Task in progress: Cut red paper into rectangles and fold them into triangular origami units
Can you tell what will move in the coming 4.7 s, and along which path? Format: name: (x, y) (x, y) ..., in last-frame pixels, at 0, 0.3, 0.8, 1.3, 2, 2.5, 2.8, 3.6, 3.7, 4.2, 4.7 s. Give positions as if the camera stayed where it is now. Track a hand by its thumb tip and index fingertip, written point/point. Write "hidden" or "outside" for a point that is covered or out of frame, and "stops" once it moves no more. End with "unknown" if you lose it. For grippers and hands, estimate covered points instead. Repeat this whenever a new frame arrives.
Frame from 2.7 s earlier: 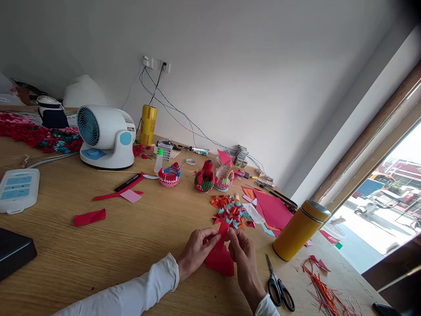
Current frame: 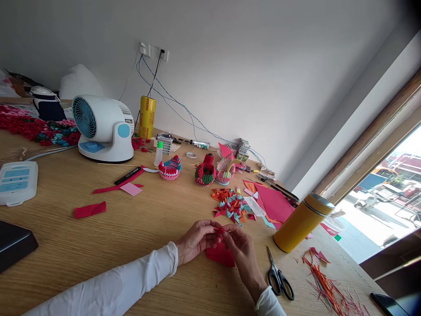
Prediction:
left hand: (219, 232)/(222, 229) (224, 230)/(225, 229) (226, 230)/(230, 231) (226, 230)/(224, 230) (225, 226)/(225, 228) (225, 226)/(225, 234) (225, 226)/(222, 234) (224, 224)/(225, 230) (224, 225)/(226, 230) (225, 227)/(227, 232) (226, 231)/(229, 229)
right hand: (223, 233)/(221, 232) (226, 230)/(225, 229) (227, 230)/(226, 233) (226, 230)/(225, 233) (226, 231)/(225, 235) (223, 232)/(224, 238) (225, 231)/(227, 238) (228, 229)/(223, 227) (229, 229)/(223, 226) stops

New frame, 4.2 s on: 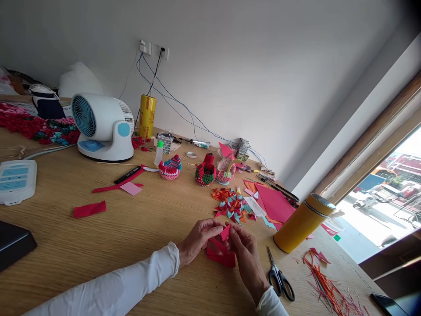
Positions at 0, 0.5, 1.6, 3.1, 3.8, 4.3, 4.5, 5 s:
small red paper rectangle: (225, 233) (224, 233) (218, 224) (224, 222) (225, 223) (228, 225) (230, 228) (226, 232)
right hand: (231, 229)/(224, 226) (230, 229)/(225, 223) (229, 237)/(219, 233) (228, 231)/(228, 236) (228, 229)/(228, 235) (231, 230)/(229, 232) (233, 230)/(230, 230) (231, 234)/(231, 239)

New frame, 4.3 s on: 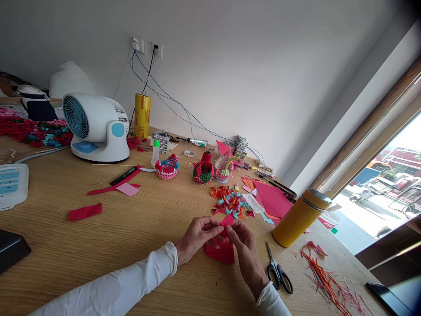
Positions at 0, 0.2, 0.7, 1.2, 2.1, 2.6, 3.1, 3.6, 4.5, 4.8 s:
small red paper rectangle: (226, 223) (228, 226) (224, 229) (223, 231) (224, 231) (225, 233) (226, 234) (226, 235) (224, 228) (225, 227)
right hand: (228, 227)/(227, 229) (231, 227)/(228, 227) (228, 232)/(229, 236) (228, 237)/(226, 242) (228, 229)/(224, 233) (230, 228)/(225, 235) (229, 230)/(226, 235) (229, 232)/(226, 235) (222, 232)/(220, 240) (224, 232)/(222, 236)

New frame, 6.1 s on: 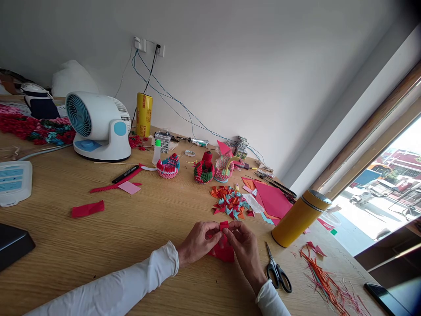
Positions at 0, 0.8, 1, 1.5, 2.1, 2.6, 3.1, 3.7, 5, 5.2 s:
left hand: (227, 233)/(228, 241) (228, 235)/(226, 243) (228, 235)/(227, 242) (229, 233)/(222, 245) (228, 231)/(222, 243) (228, 231)/(225, 243) (223, 220)/(226, 233) (224, 224)/(221, 224) (226, 229)/(226, 232) (226, 230)/(227, 233)
right hand: (224, 230)/(225, 232) (223, 234)/(226, 235) (225, 232)/(226, 234) (226, 231)/(227, 237) (230, 226)/(229, 228) (226, 229)/(228, 229) (226, 228)/(228, 233) (227, 227)/(230, 230) (230, 227)/(231, 217) (229, 227)/(230, 218)

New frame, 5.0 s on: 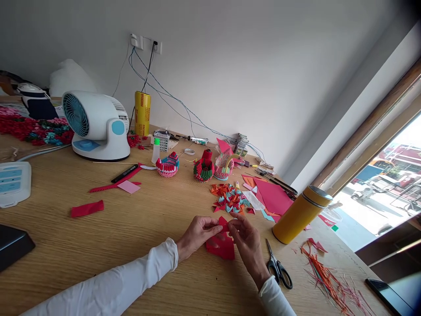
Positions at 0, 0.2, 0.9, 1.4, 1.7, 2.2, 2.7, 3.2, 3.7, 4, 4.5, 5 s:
right hand: (230, 225)/(231, 215) (229, 225)/(230, 216) (223, 228)/(221, 221) (226, 227)/(224, 230) (228, 222)/(226, 233) (224, 226)/(224, 232) (225, 224)/(222, 231) (225, 225)/(223, 230) (225, 225)/(224, 230) (226, 227)/(223, 229) (225, 230)/(219, 229) (227, 229)/(220, 224)

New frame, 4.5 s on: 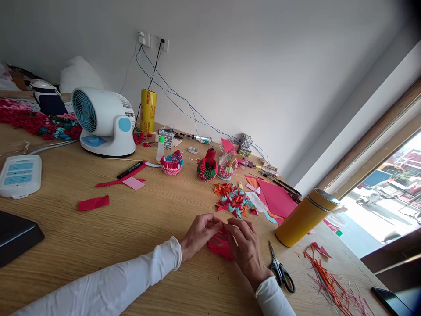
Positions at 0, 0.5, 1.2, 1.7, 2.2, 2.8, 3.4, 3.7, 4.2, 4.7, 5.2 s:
right hand: (228, 230)/(222, 228) (230, 229)/(223, 224) (227, 225)/(228, 219) (227, 226)/(228, 220) (227, 226)/(230, 221) (227, 226)/(229, 220) (227, 226)/(227, 226) (227, 227)/(225, 225) (226, 228)/(227, 231) (232, 223)/(229, 220) (228, 226)/(228, 220)

